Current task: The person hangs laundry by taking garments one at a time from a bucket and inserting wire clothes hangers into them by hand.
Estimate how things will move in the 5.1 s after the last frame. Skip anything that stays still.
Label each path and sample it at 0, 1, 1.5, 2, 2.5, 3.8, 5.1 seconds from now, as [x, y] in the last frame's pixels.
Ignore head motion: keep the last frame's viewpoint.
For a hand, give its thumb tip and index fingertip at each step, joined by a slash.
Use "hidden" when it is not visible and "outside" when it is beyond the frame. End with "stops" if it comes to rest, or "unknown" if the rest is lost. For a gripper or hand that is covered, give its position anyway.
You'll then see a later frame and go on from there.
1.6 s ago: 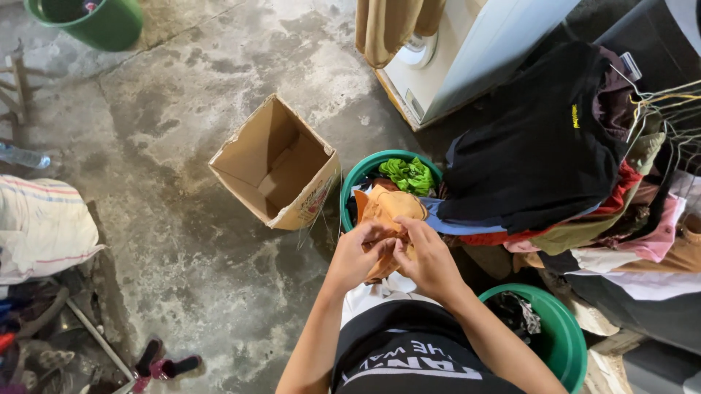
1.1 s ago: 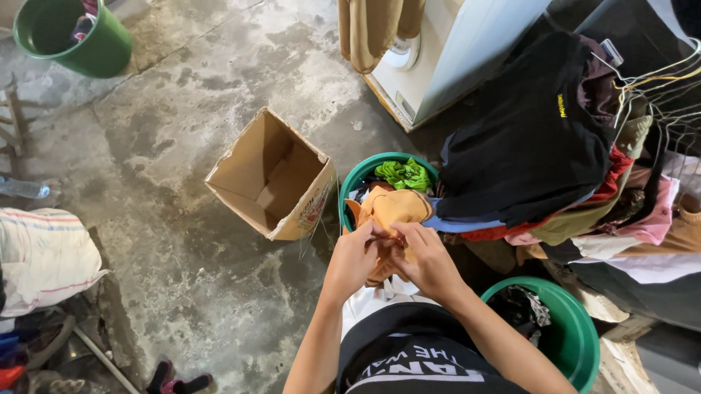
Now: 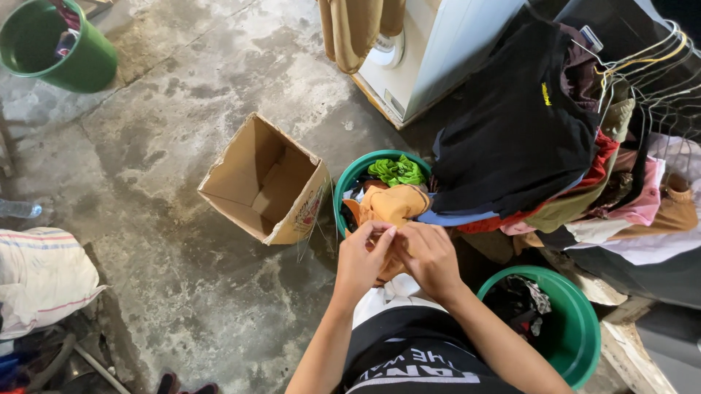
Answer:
orange shirt with brown stripes: [392, 216] [402, 227] [391, 224] [385, 231] [381, 235] [377, 223] [376, 213]
left hand: [393, 233]/[391, 229] [369, 251]/[367, 239] [375, 232]/[359, 224] [369, 230]/[370, 220] [370, 230]/[366, 227] [382, 231]/[377, 213] [386, 229]/[387, 221]
right hand: [396, 242]/[400, 230] [435, 210]/[429, 202] [423, 218]/[423, 212] [413, 222]/[409, 216] [407, 227]/[406, 220] [389, 237]/[398, 220] [399, 230]/[407, 223]

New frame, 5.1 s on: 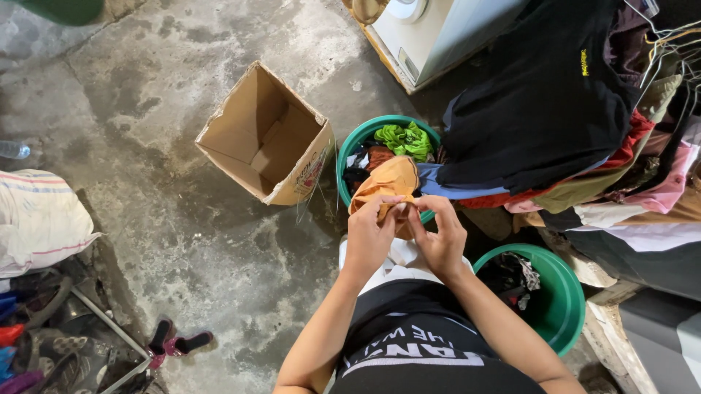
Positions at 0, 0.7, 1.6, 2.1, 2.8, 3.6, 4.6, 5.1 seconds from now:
orange shirt with brown stripes: [388, 188] [391, 188] [398, 201] [376, 181] [365, 199] [365, 199] [347, 195] [343, 209]
small white and black garment: hidden hidden hidden hidden hidden hidden [397, 194] [384, 182]
left hand: [399, 208]/[400, 199] [389, 206]/[387, 195] [397, 201]/[388, 188] [361, 201]/[369, 195] [358, 238]/[365, 224] [354, 243]/[354, 228] [352, 235]/[353, 222] [360, 241]/[355, 221]
right hand: [412, 209]/[422, 203] [401, 215]/[414, 191] [406, 227]/[415, 192] [436, 210]/[434, 203] [397, 251]/[395, 247] [371, 258]/[372, 252] [388, 206]/[391, 199] [372, 211]/[373, 210]

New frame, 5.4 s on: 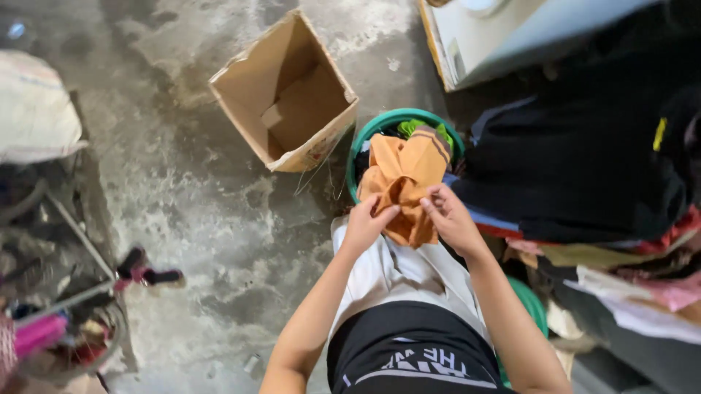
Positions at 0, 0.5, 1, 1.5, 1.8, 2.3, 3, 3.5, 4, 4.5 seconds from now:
orange shirt with brown stripes: [405, 183] [392, 199] [372, 206] [339, 187] [328, 173] [344, 172] [459, 239] [466, 245] [453, 211] [425, 194]
wire clothes hanger: hidden hidden hidden hidden hidden [388, 129] [540, 171] [490, 207] [561, 161] [530, 219]
left hand: [396, 207]/[390, 196] [368, 220]/[364, 208] [356, 222]/[354, 212] [331, 207]/[338, 210] [326, 204]/[328, 206] [349, 204]/[348, 201] [460, 211]/[454, 210] [460, 213]/[459, 203] [430, 186]/[429, 176] [418, 175]/[415, 163]
right hand: [423, 200]/[425, 195] [442, 202]/[436, 191] [401, 197]/[396, 193] [338, 175]/[341, 170] [332, 164]/[341, 153] [367, 149]/[362, 145] [487, 174]/[474, 178] [462, 224]/[457, 217] [561, 195]/[545, 176] [546, 252]/[537, 238]

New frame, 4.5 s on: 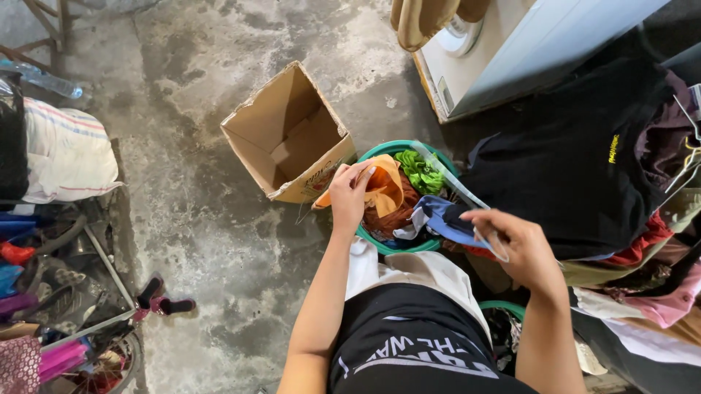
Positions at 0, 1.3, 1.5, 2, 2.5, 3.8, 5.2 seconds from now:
orange shirt with brown stripes: [378, 186] [403, 188] [410, 192] [388, 204] [398, 194] [383, 182] [398, 185]
wire clothes hanger: [460, 197] [469, 201] [465, 203] [430, 211] [423, 201] [403, 156] [400, 150]
left hand: [372, 171]/[370, 161] [377, 194]/[366, 160] [397, 206]/[391, 170] [403, 194]/[410, 189] [392, 183]/[399, 180] [385, 185]/[376, 173] [383, 185]/[384, 184]
right hand: [476, 225]/[468, 213] [490, 184]/[473, 197] [479, 186]/[464, 195] [437, 180]/[429, 167] [425, 190]/[425, 177] [401, 192]/[399, 191] [414, 185]/[413, 192]

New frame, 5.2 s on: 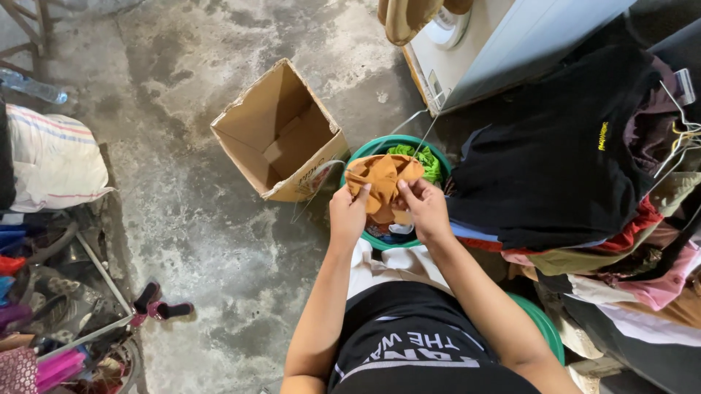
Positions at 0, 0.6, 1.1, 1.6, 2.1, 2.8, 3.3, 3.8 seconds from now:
orange shirt with brown stripes: [383, 183] [376, 185] [389, 186] [378, 192] [370, 198] [359, 197] [368, 193] [380, 190]
wire clothes hanger: [383, 148] [364, 141] [368, 163] [368, 173] [361, 176] [365, 182] [369, 182] [347, 178]
left hand: [368, 184]/[369, 183] [359, 180]/[366, 176] [331, 178]/[333, 176] [333, 179]/[336, 171] [329, 188]/[337, 171] [329, 186]/[345, 167] [351, 187]/[360, 178] [331, 191]/[334, 176]
right hand: [399, 182]/[399, 189] [402, 185]/[402, 192] [478, 161]/[464, 160] [449, 184]/[443, 178] [433, 202]/[426, 188] [410, 215]/[409, 216] [412, 204]/[417, 201] [436, 188]/[455, 157]

